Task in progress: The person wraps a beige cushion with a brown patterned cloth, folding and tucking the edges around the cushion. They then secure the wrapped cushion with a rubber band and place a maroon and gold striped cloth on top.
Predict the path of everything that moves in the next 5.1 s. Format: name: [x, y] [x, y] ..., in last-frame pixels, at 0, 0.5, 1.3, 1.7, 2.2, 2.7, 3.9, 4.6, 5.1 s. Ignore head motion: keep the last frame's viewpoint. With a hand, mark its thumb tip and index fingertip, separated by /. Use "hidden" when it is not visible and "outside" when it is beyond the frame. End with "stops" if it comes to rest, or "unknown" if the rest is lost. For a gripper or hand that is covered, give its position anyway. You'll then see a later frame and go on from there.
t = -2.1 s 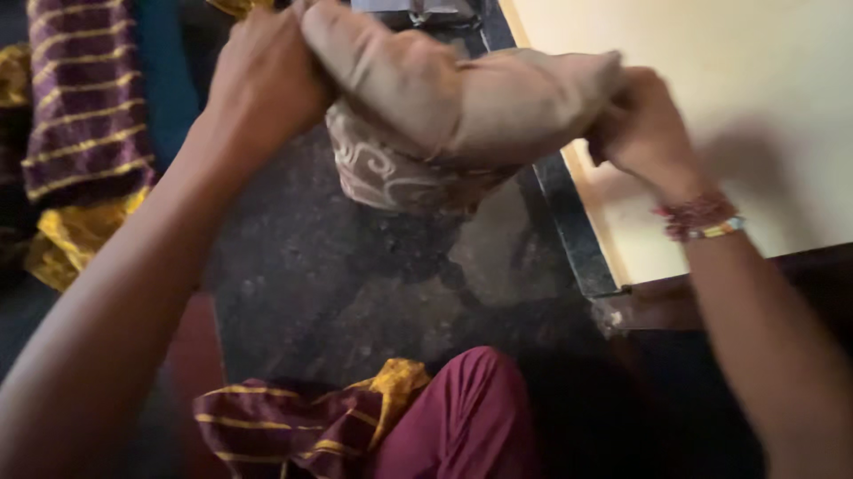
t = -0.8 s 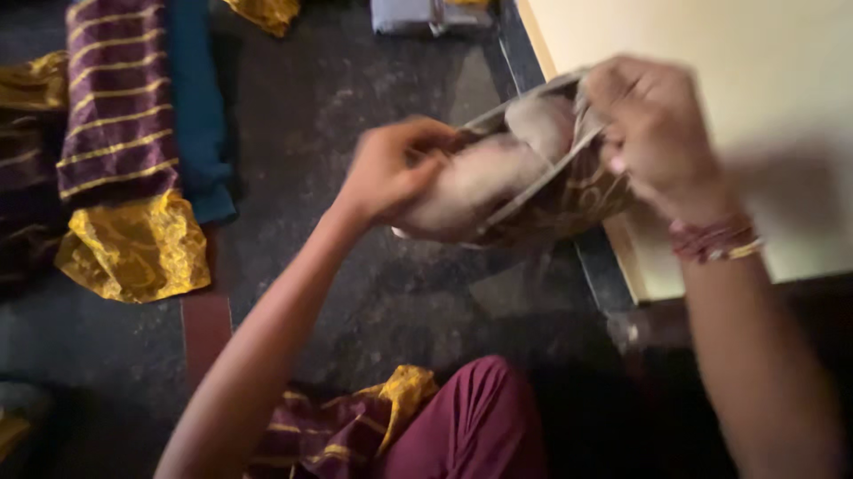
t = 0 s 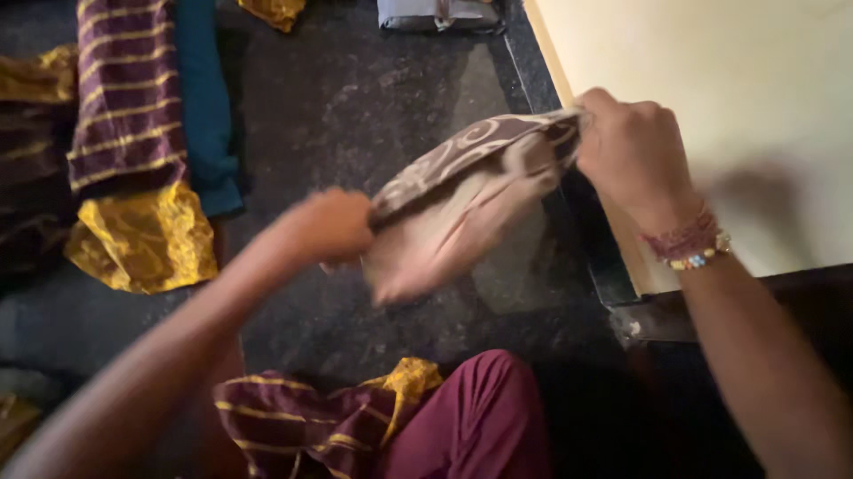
beige cushion: [453, 233] [407, 206] [519, 141] [490, 196] [480, 223] [407, 216] hidden hidden hidden
brown swirl-patterned cushion cover: [460, 157] [414, 166] [405, 202] [406, 212] [375, 233] [332, 232] [429, 216] [423, 197] [436, 212]
left hand: [355, 241]/[354, 242] [300, 194]/[290, 206] [322, 115]/[327, 100] [403, 122]/[393, 120] [417, 150]/[407, 144] [341, 163]/[352, 159] [412, 326]/[424, 314] [411, 197]/[396, 168] [399, 208]/[400, 180]
right hand: [586, 116]/[584, 124] [534, 177]/[527, 174] [633, 121]/[615, 116] [575, 171]/[567, 174] [384, 219]/[395, 205] [437, 264]/[435, 212] [459, 150]/[451, 151] [427, 244]/[423, 212] [397, 254]/[392, 229]

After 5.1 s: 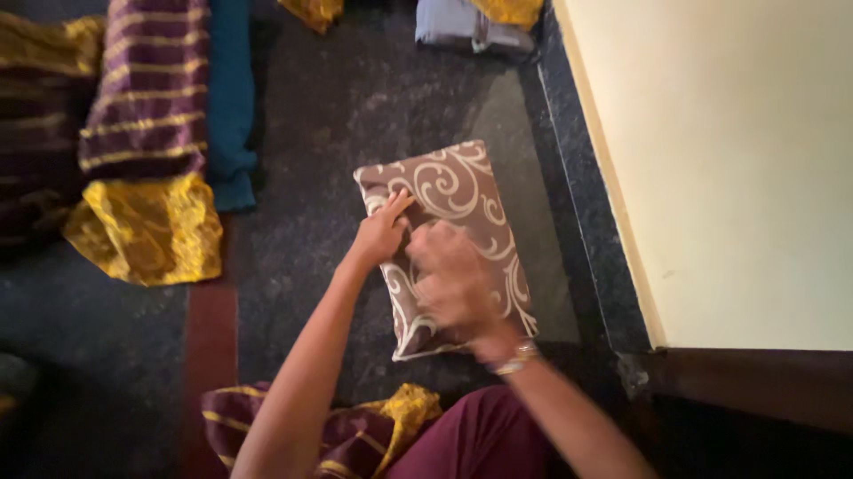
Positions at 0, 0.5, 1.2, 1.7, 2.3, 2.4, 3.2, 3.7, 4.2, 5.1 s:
brown swirl-patterned cushion cover: [453, 239] [445, 240] [367, 285] [377, 265] [355, 277] [355, 273] [359, 258] [383, 285] [364, 261] [380, 313]
left hand: [409, 227]/[413, 199] [410, 223]/[391, 195] [346, 294]/[336, 297] [342, 222]/[304, 219] [320, 249]/[298, 266] [319, 249]/[297, 266] [321, 363]/[301, 345] [343, 307]/[287, 281] [329, 290]/[292, 297] [387, 394]/[366, 373]
right hand: [420, 284]/[416, 257] [426, 332]/[432, 328] [416, 248]/[429, 203] [343, 257]/[360, 225] [323, 232]/[329, 214] [325, 235]/[330, 210] [411, 229]/[424, 199] [305, 223]/[310, 200] [452, 201]/[451, 197] [428, 335]/[418, 312]

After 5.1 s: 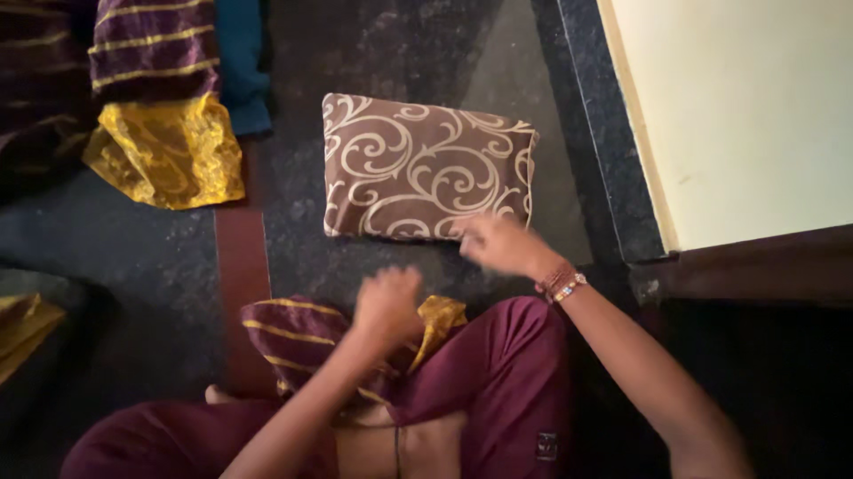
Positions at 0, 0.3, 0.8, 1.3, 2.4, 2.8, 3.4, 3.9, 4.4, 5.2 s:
brown swirl-patterned cushion cover: [429, 170] [429, 170] [429, 170] [429, 170] [436, 173] [436, 137] [439, 152] [447, 180] [449, 166] [451, 183]
maroon and gold striped cover: [333, 343] [354, 349] [498, 111] outside [392, 65] outside [354, 11] [384, 8] [416, 22] [425, 37]
left hand: [427, 303]/[406, 285] [429, 320]/[428, 309] [430, 41]/outside outside [319, 4]/outside outside [359, 29]/[364, 22] [399, 93]/[417, 81] [369, 112]/[373, 96] [360, 115]/[364, 104]
right hand: [467, 248]/[456, 227] [461, 311]/[427, 286] [494, 65]/[525, 56] unknown

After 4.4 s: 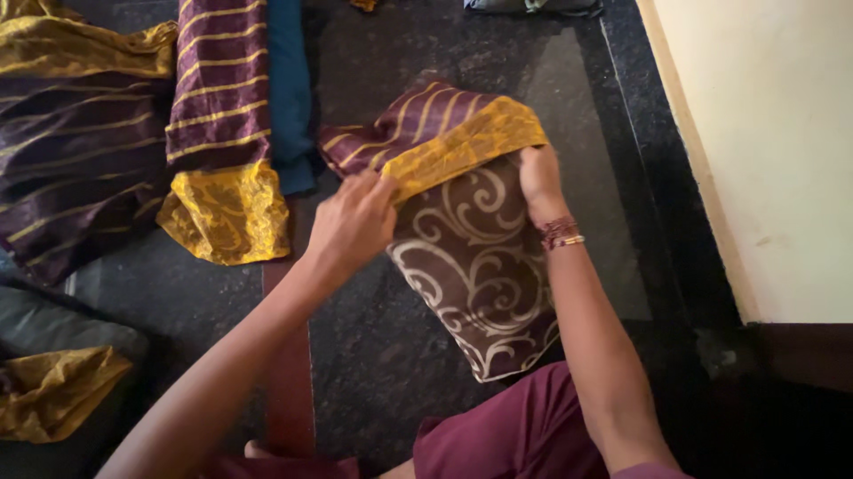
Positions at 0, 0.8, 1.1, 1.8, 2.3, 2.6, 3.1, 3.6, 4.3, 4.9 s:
brown swirl-patterned cushion cover: [477, 259] [481, 272] [482, 282] [490, 281] [496, 277] [495, 275] [497, 279] [501, 277] [505, 270] [507, 272]
maroon and gold striped cover: [433, 133] [445, 140] [438, 150] [438, 148] [445, 150] [441, 145] [446, 143] [445, 146] [451, 144] [454, 146]
left hand: [394, 204]/[397, 187] [386, 203]/[389, 192] [397, 229]/[401, 204] [418, 205]/[409, 206] [422, 210]/[422, 207] [419, 212]/[419, 198] [478, 191]/[475, 180] [491, 204]/[491, 182] [487, 201]/[484, 166] [442, 180]/[445, 170]
right hand: [519, 139]/[503, 133] [539, 158]/[526, 156] [537, 167]/[522, 166] [548, 177]/[536, 179] [555, 179]/[546, 186] [548, 177]/[536, 184] [533, 189]/[528, 183] [545, 171]/[550, 170] [566, 180]/[570, 159] [572, 191]/[568, 180]

